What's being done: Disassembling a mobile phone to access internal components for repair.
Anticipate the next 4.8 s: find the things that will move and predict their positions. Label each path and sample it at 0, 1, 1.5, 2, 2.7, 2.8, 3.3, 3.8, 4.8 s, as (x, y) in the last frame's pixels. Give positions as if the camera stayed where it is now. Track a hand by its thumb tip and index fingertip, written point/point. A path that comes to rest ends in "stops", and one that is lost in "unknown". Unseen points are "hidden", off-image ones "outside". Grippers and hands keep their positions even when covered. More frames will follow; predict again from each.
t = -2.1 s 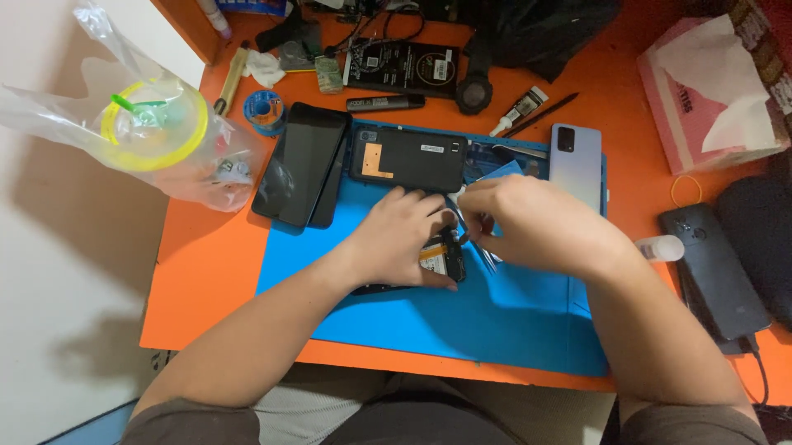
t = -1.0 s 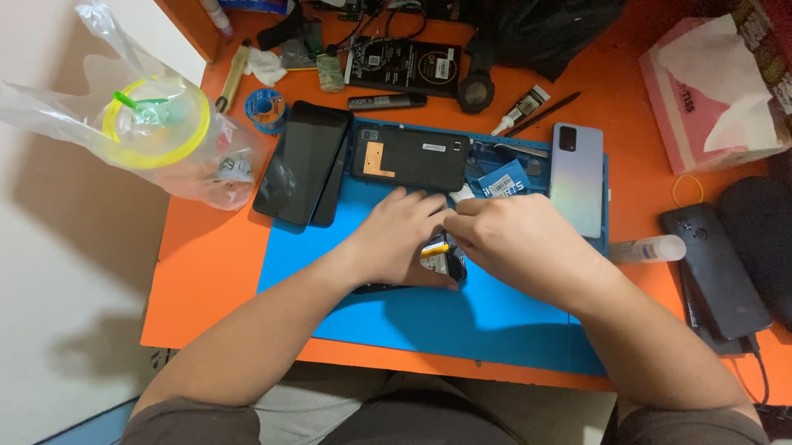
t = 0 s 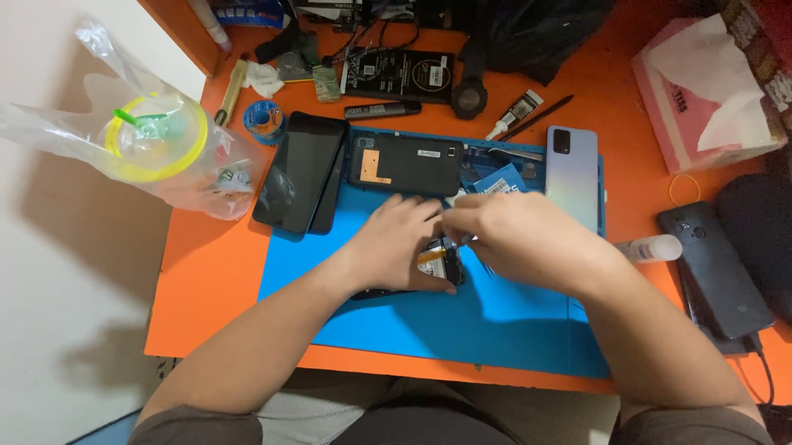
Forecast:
small precision screwdriver: hidden (471, 236) (472, 235) (469, 232) (480, 230) (483, 225) (486, 211) (485, 217) hidden
left hand: (454, 294)/(442, 236) (453, 292)/(447, 229) (451, 291)/(446, 231) (452, 290)/(450, 229) (452, 258)/(447, 223) (453, 257)/(448, 226) (446, 237)/(442, 232) (456, 285)/(452, 216) (447, 292)/(448, 230)
right hand: (473, 238)/(458, 231) (474, 241)/(465, 224) (468, 239)/(459, 225) (476, 236)/(462, 225) (476, 238)/(470, 231) (476, 237)/(469, 228) (477, 220)/(471, 212) (473, 232)/(468, 222) (457, 252)/(458, 242)

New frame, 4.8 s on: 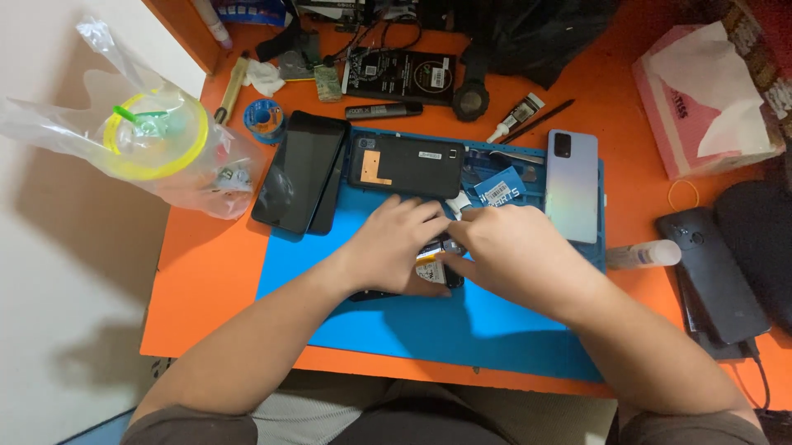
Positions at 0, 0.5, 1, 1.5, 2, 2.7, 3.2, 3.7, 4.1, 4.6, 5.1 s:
left hand: (447, 294)/(448, 232) (445, 292)/(448, 235) (447, 294)/(444, 235) (444, 291)/(444, 239) (447, 293)/(444, 240) (447, 285)/(444, 241) (449, 285)/(444, 241) (447, 287)/(445, 238) (448, 288)/(449, 237) (451, 287)/(446, 250) (455, 244)/(443, 245)
right hand: (457, 255)/(458, 244) (456, 257)/(446, 254) (461, 241)/(464, 230) (459, 257)/(443, 237) (460, 249)/(451, 234) (459, 255)/(445, 238) (459, 254)/(445, 237) (458, 257)/(448, 247) (461, 257)/(452, 252) (475, 245)/(471, 242) (479, 234)/(476, 233)

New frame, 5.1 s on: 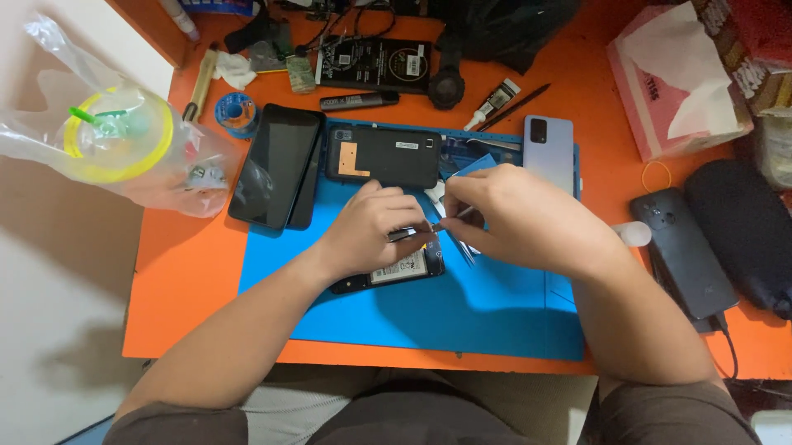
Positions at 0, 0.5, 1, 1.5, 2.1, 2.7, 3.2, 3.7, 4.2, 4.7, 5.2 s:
small precision screwdriver: (457, 216) (458, 228) (451, 234) hidden hidden hidden (447, 248) (444, 247) (448, 245) (460, 237) (464, 220)
left hand: (434, 233)/(423, 235) (441, 271)/(431, 221) (429, 283)/(430, 228) (427, 279)/(428, 228) (428, 283)/(431, 228) (427, 282)/(432, 227) (428, 282)/(429, 229) (427, 280)/(426, 230) (427, 283)/(432, 227) (431, 276)/(429, 232) (433, 243)/(431, 238)
right hand: (456, 223)/(453, 222) (456, 232)/(458, 230) (444, 240)/(445, 241) (441, 239)/(446, 245) (442, 244)/(451, 236) (444, 243)/(452, 239) (461, 242)/(442, 230) (455, 249)/(430, 225) (449, 247)/(443, 241) (467, 242)/(455, 236) (462, 229)/(465, 228)

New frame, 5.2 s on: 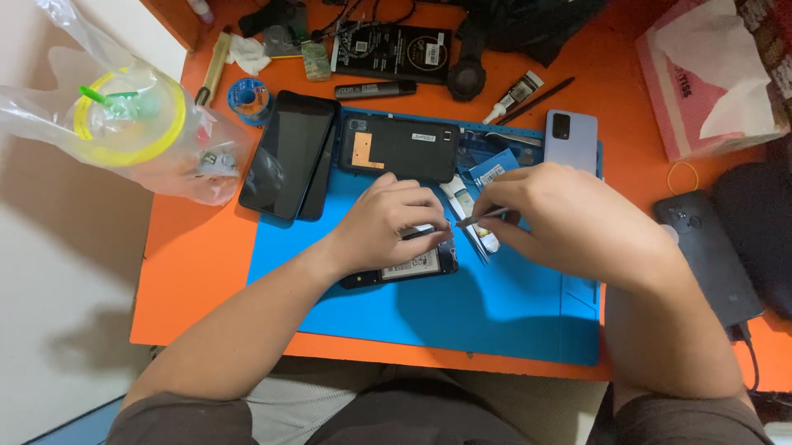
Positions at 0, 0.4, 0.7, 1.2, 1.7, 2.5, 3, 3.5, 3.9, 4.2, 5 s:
small precision screwdriver: (483, 216) (475, 241) (463, 252) hidden hidden hidden hidden hidden hidden hidden hidden
left hand: (448, 239)/(447, 234) (439, 289)/(448, 224) stops
right hand: (480, 225)/(482, 224) (488, 243)/(479, 253) (462, 260)/(466, 259) (463, 264)/(459, 264) (468, 269)/(452, 273) (446, 261)/(438, 258) (462, 268)/(438, 272) (474, 257)/(464, 256) (477, 260)/(463, 261) (483, 270)/(441, 263) (462, 254)/(480, 271)

